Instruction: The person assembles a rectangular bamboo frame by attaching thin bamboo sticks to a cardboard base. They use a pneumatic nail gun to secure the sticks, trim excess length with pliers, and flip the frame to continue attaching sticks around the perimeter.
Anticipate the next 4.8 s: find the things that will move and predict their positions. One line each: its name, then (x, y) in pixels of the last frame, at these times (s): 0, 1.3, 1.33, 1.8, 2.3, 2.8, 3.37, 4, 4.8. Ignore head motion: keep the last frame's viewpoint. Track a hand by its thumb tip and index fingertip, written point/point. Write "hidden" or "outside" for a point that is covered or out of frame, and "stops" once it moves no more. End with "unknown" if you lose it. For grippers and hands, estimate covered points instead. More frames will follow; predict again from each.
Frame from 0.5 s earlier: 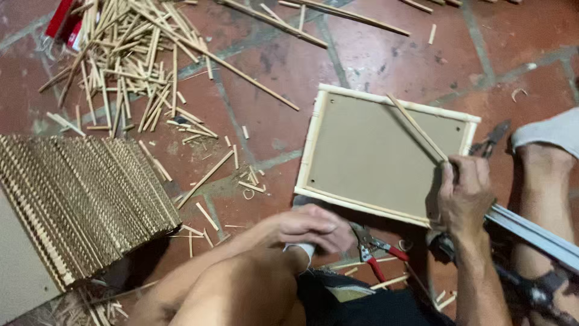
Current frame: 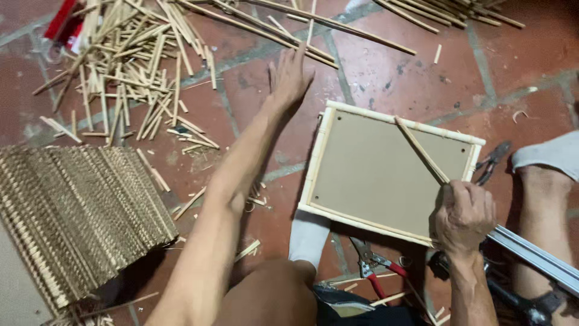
short thin bamboo stick: (427, 157) (411, 140) (412, 140) (403, 140) (403, 140) (399, 141) (402, 138) stops
black and silver pneumatic nail gun: (516, 281) (516, 281) (516, 281) (516, 281) (516, 281) (529, 292) (503, 214) (479, 213) (443, 195)
long thin bamboo stick: (258, 34) (331, 65) stops
left hand: (315, 75)/(305, 46) (395, 139)/(407, 126) (406, 142)/(420, 128) (410, 143)/(414, 138) (413, 146)/(427, 142) (420, 144)/(432, 144) (421, 149)/(438, 144) (419, 148)/(430, 144) (400, 112)/(407, 80)
right hand: (452, 187)/(453, 186) (409, 144)/(426, 131) (409, 144)/(430, 126) (389, 167)/(383, 177) (473, 229)/(479, 223) (494, 290)/(511, 271) (485, 219)/(486, 203) (473, 219)/(472, 202) (440, 205)/(439, 198)

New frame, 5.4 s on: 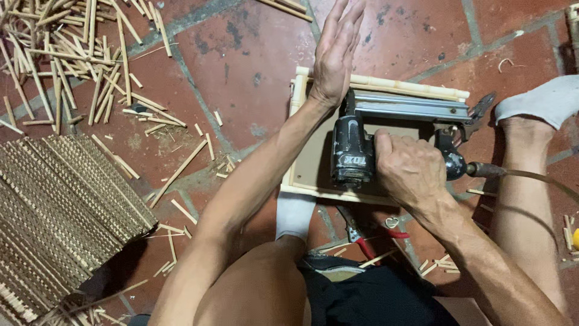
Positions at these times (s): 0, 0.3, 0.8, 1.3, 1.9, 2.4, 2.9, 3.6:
rectangular bamboo frame with cardboard base: (371, 139) (371, 139) (372, 136) (372, 138) (363, 138) outside outside outside
black and silver pneumatic nail gun: (391, 138) (389, 138) (374, 134) (371, 139) (490, 199) (519, 261) (517, 319) outside
left hand: (346, 26)/outside (343, 24)/outside (313, 69)/(310, 56) (313, 70)/(315, 66) (290, 127)/(296, 126) (417, 163)/(445, 132) outside outside
right hand: (389, 150)/(389, 146) (389, 151)/(388, 149) (373, 148)/(370, 134) (368, 150)/(367, 138) (471, 208)/(475, 187) (519, 257)/(549, 245) outside outside

